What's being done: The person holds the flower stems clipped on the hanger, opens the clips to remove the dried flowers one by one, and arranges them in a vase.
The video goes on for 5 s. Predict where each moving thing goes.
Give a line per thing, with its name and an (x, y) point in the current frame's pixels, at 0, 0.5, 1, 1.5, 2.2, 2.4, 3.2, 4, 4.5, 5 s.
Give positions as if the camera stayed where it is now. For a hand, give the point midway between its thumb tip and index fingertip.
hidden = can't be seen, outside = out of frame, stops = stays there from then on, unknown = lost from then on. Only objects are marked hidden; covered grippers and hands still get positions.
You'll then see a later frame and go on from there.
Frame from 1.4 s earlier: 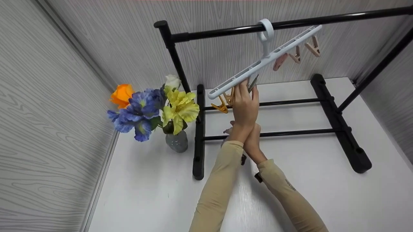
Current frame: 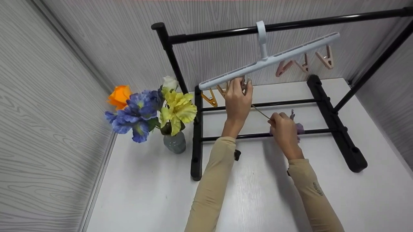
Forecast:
purple iris flower: (296, 129) (306, 127) (306, 124) (291, 111) (254, 104) (233, 102) (155, 83) (99, 92) (131, 89) (144, 102)
left hand: (244, 78) (243, 77) (246, 97) (256, 121) (254, 125) (243, 124) (182, 106) (135, 102) (150, 109) (158, 118)
right hand: (267, 119) (276, 120) (276, 115) (266, 116) (256, 117) (258, 117) (253, 120) (251, 124) (250, 127) (249, 130)

